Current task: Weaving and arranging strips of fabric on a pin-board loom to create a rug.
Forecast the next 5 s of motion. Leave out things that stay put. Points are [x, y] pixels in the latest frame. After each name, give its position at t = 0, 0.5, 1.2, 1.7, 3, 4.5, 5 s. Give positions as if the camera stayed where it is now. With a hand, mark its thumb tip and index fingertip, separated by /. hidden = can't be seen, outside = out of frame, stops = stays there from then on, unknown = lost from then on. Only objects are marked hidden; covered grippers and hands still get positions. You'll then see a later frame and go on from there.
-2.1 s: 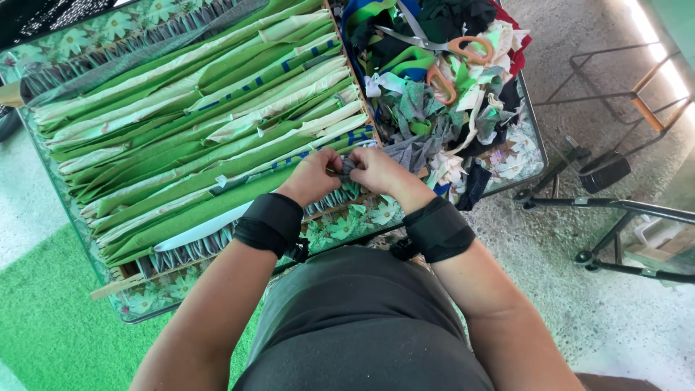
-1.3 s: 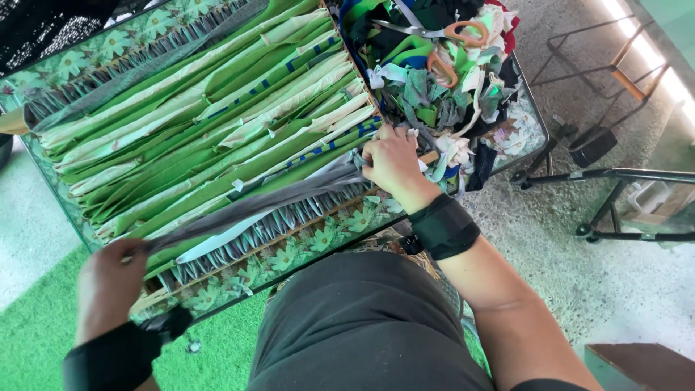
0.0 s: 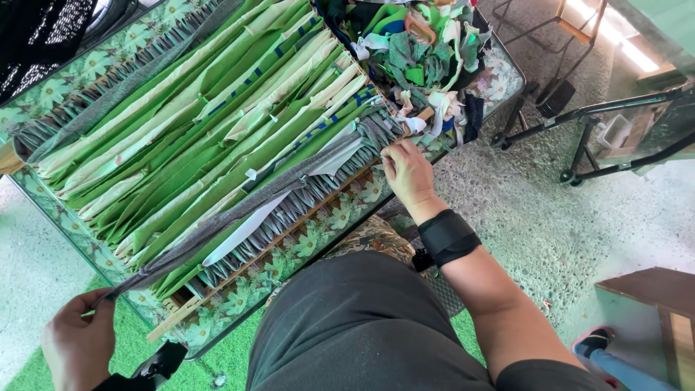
long gray fabric strip: [237, 213] [234, 211] [202, 213] [401, 48] [332, 169] [240, 233] [265, 161]
left hand: [109, 299]/[105, 297] [114, 297]/[108, 295] [37, 298]/[42, 296] [330, 137]/[318, 115] [327, 178]/[322, 185] [127, 310]/[119, 309] [219, 156]/[234, 142]
right hand: [385, 159]/[385, 155] [367, 139]/[361, 139] [354, 128]/[354, 118] [394, 59]/[389, 24] [342, 168]/[342, 163] [352, 158]/[349, 154] [274, 193]/[243, 140]

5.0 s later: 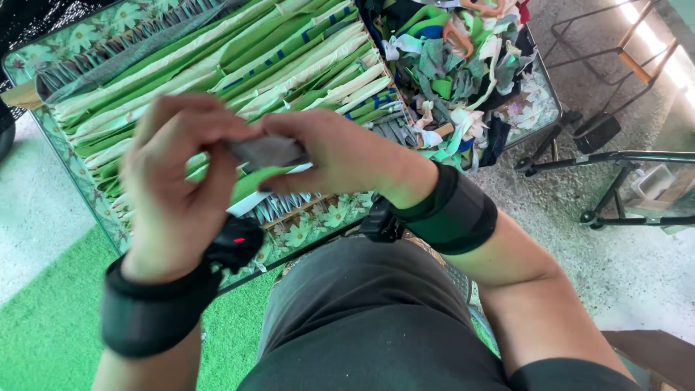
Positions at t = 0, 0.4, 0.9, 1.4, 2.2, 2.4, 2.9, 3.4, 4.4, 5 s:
long gray fabric strip: [266, 153] [515, 50] [386, 111] [355, 148] [354, 147] [356, 143] [268, 194] [262, 202] [516, 73] [401, 155]
left hand: [221, 143]/[235, 132] [348, 151]/[352, 150] [356, 145]/[354, 149] [350, 156]/[344, 153] [351, 149]/[347, 144] [361, 154]/[357, 139] [171, 237]/[175, 230] [152, 255]/[160, 244] [358, 154]/[360, 156] [362, 155]/[348, 152]
right hand: [272, 185]/[248, 129] outside [398, 116]/[394, 110] [360, 154]/[360, 146] [358, 156]/[356, 152] [361, 149]/[361, 142] [368, 150]/[365, 143] [360, 144]/[361, 141] [504, 18]/outside [375, 148]/[374, 143]

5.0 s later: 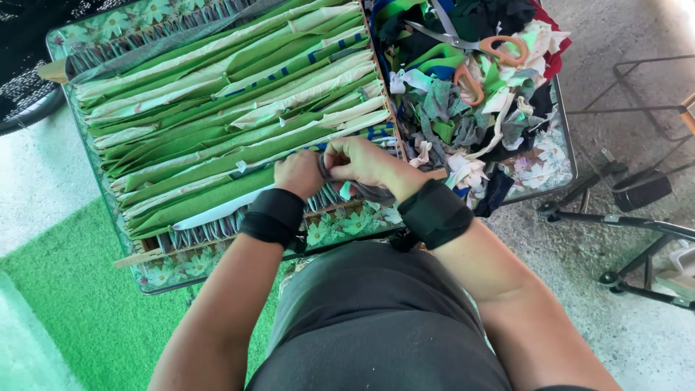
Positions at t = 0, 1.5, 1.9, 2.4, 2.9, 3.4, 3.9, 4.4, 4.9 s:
long gray fabric strip: [353, 184] [290, 185] [222, 195] [229, 196] [193, 197] [354, 70] [356, 134] [318, 169] [320, 166]
left hand: [328, 172]/[316, 165] [254, 185]/[257, 193] [98, 222]/[106, 220] [113, 223]/[122, 219] [79, 216]/[97, 208] [294, 154]/[298, 151] [324, 171]/[316, 170] [312, 176]/[304, 177] [319, 186]/[319, 174]
right hand: [327, 173]/[328, 168] [325, 170]/[336, 166] [324, 169]/[330, 158] [335, 183]/[327, 158] [275, 153]/[277, 129] [341, 85]/[348, 42] [357, 109]/[359, 108] [323, 175]/[322, 173] [321, 178]/[328, 173]

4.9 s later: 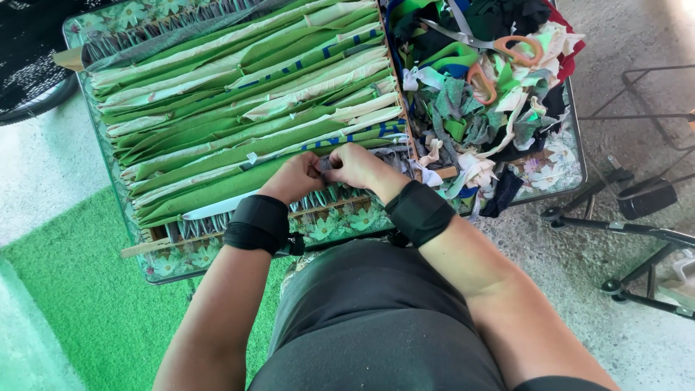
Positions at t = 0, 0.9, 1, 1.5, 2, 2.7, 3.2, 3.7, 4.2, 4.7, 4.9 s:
long gray fabric strip: [324, 166] [234, 197] [233, 199] [200, 214] [230, 205] [347, 103] [403, 139] [325, 173] [325, 172] [277, 195] [241, 200]
left hand: [323, 186]/[323, 174] [128, 227]/[134, 223] [126, 227]/[133, 224] [114, 237]/[131, 233] [130, 227]/[139, 231] [309, 160]/[310, 156] [323, 175]/[320, 171] [320, 183]/[315, 178] [320, 189]/[316, 171] [237, 208]/[236, 200] [148, 223]/[156, 217]
right hand: [325, 178]/[332, 173] [324, 172]/[325, 165] [325, 172]/[327, 168] [333, 183]/[329, 170] [327, 184]/[321, 169] [356, 106]/[349, 86] [401, 95]/[396, 91] [330, 180]/[330, 180] [326, 180]/[327, 178] [323, 181]/[330, 174] [322, 178]/[328, 169]

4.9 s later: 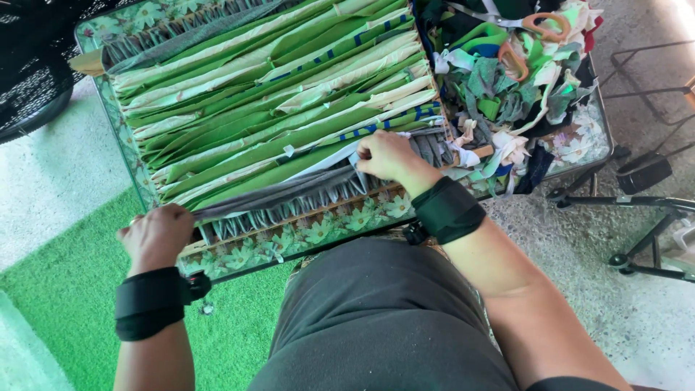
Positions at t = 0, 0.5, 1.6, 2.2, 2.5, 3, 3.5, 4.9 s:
long gray fabric strip: [274, 194] [263, 208] [471, 112] [358, 158] [350, 166] [354, 158] [262, 213] [489, 90]
left hand: [186, 219]/[191, 214] [160, 242]/[163, 238] [351, 166]/[353, 169] [355, 173]/[345, 171] [346, 177]/[338, 176] [348, 171]/[344, 161] [167, 246]/[161, 242] [355, 168]/[360, 167]
right hand: [359, 166]/[363, 157] [361, 168]/[363, 162] [501, 56]/[501, 38] [355, 149]/[353, 160] [356, 169]/[357, 174] [359, 156]/[365, 163] [357, 159]/[360, 159] [556, 3]/[540, 9]

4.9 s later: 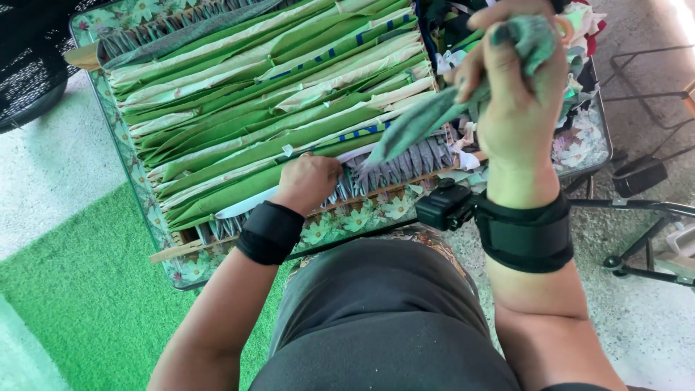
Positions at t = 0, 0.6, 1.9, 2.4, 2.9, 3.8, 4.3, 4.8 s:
long gray fabric strip: [440, 111] [363, 166] [327, 160] [248, 209] [239, 205] [405, 166] [359, 164] [337, 165]
left hand: [332, 174]/[338, 173] [333, 168]/[325, 169] [326, 170]/[322, 170] [158, 244]/[149, 241] [146, 239]/[141, 237] [325, 176]/[336, 175] [329, 173]/[335, 176] [320, 166]/[319, 170]
right hand: [496, 31]/[484, 35] [360, 141]/[355, 135] [330, 161]/[334, 160] [327, 169]/[332, 161] [342, 173]/[342, 161] [464, 97]/[465, 91] [355, 140]/[361, 132] [335, 170]/[334, 166]

